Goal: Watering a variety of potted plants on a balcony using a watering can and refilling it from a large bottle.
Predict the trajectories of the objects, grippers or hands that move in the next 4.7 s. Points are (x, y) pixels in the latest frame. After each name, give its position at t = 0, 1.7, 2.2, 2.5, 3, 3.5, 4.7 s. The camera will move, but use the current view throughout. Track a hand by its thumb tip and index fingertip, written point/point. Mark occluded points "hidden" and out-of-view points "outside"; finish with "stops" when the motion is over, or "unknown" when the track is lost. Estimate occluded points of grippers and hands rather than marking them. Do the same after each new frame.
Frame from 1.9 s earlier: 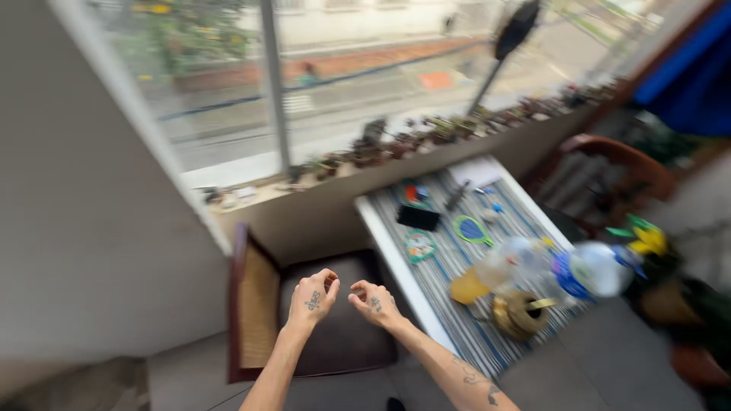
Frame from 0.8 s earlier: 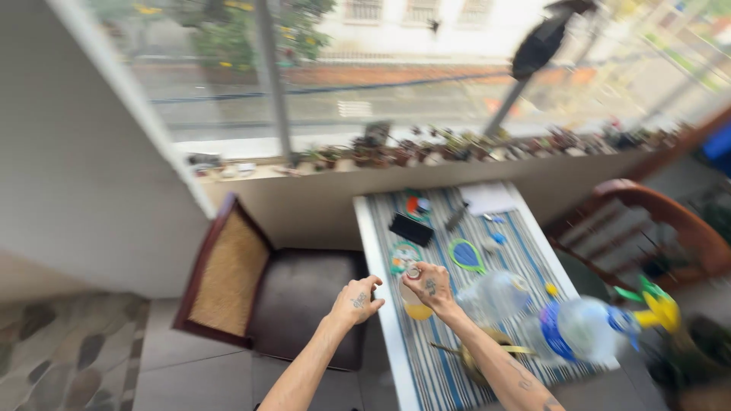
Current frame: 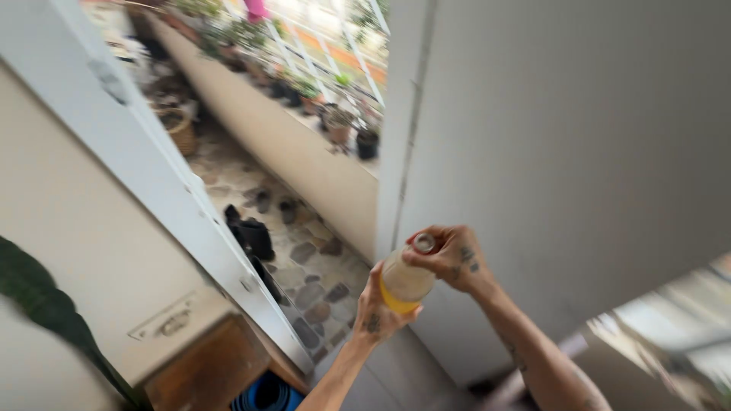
clear plastic bottle with red neck ring: (407, 277) (221, 101) (193, 58) (166, 38) (131, 6) outside outside
left hand: (422, 308)/(387, 259) (226, 89)/(201, 85) (193, 42)/(172, 42) (161, 22)/(147, 20) outside outside outside
right hand: (405, 252)/(410, 248) outside unknown

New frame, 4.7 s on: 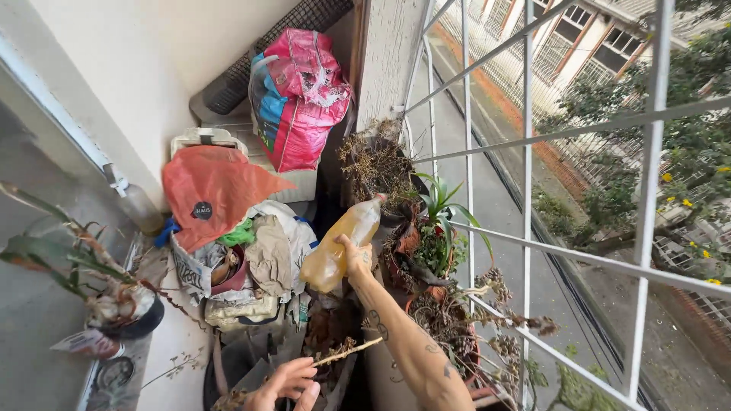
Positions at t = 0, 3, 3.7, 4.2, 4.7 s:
clear plastic bottle with red neck ring: (342, 245) (372, 267) (386, 294) (394, 286) (396, 278)
left hand: (316, 380)/(313, 355) (330, 406)/(341, 398) outside/(361, 401) outside/(367, 406) outside/(363, 407)
right hand: (337, 238)/(355, 246) (366, 264)/(382, 266) (388, 287)/(388, 292) (397, 279)/(393, 281) (399, 271)/(402, 277)

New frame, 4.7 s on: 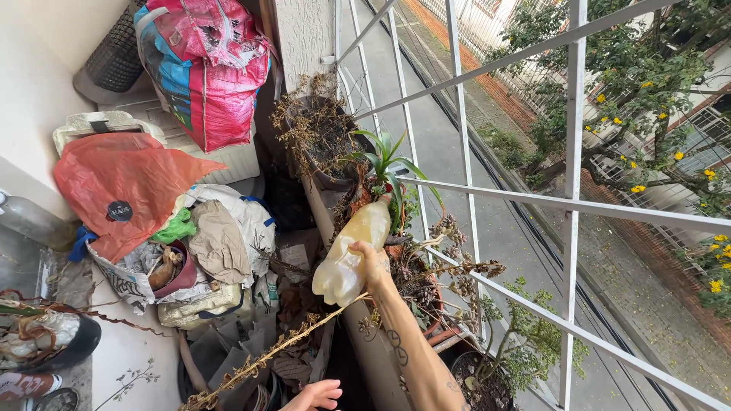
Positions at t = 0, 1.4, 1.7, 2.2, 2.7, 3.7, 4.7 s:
clear plastic bottle with red neck ring: (353, 252) (358, 286) (363, 322) (361, 359) (367, 372) (370, 350) outside
left hand: outside/(339, 384) (339, 366)/(331, 337) (363, 395)/(329, 334) outside/(332, 367) outside/(336, 377) outside/(342, 361) outside
right hand: (353, 246)/(360, 248) (354, 287)/(367, 280) (357, 331)/(369, 316) (356, 367)/(363, 362) (361, 379)/(366, 375) (361, 356)/(371, 346) outside

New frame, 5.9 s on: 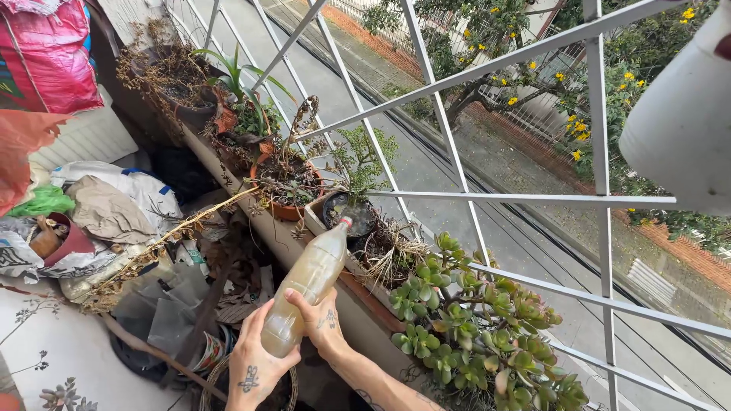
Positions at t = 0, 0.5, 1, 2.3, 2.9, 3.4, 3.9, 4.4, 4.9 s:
clear plastic bottle with red neck ring: (305, 287) (322, 308) (319, 312) (282, 287) (122, 266) outside outside outside outside
left hand: (296, 350)/(272, 301) (296, 369)/(288, 309) (291, 368)/(285, 310) (273, 352)/(249, 297) (196, 301)/(131, 297) (72, 343)/outside (6, 345)/outside (4, 340)/outside (28, 342)/outside
right hand: (288, 291)/(311, 283) (309, 304)/(326, 303) (307, 306)/(320, 309) (248, 311)/(291, 286) (125, 305)/(142, 238) outside/(5, 336) outside outside outside

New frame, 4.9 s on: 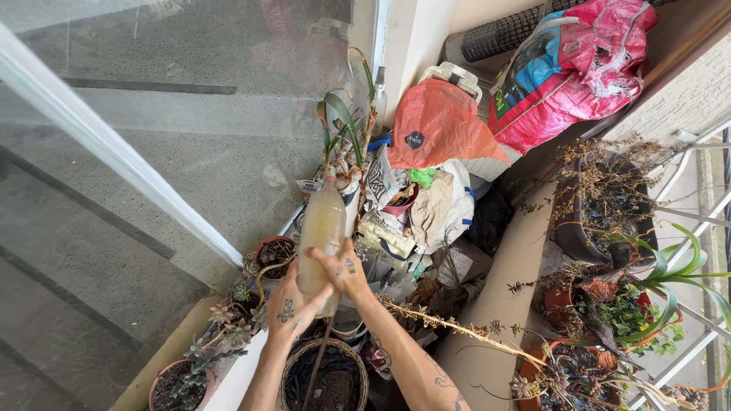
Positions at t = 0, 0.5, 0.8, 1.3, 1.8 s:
clear plastic bottle with red neck ring: (321, 245) (332, 283) (332, 327) (328, 340) (326, 341)
left hand: (332, 283)/(294, 260) (362, 337)/(307, 301) (368, 377)/(306, 346) (359, 379)/(309, 359) (358, 381)/(305, 359)
right hand: (307, 251)/(337, 240) (325, 308)/(334, 264) (324, 357)/(331, 308) (315, 365)/(335, 309) (315, 363)/(331, 320)

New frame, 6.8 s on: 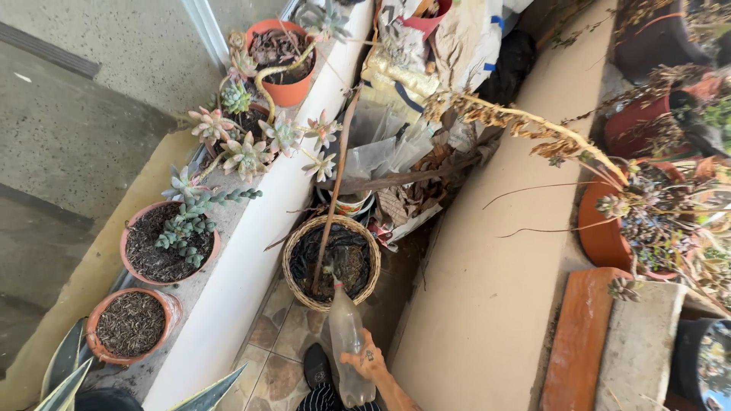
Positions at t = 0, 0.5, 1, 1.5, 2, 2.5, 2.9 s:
clear plastic bottle with red neck ring: (349, 346) (353, 340) outside outside outside outside outside
right hand: (342, 356)/(364, 330) (339, 374)/(370, 329) outside outside outside outside outside

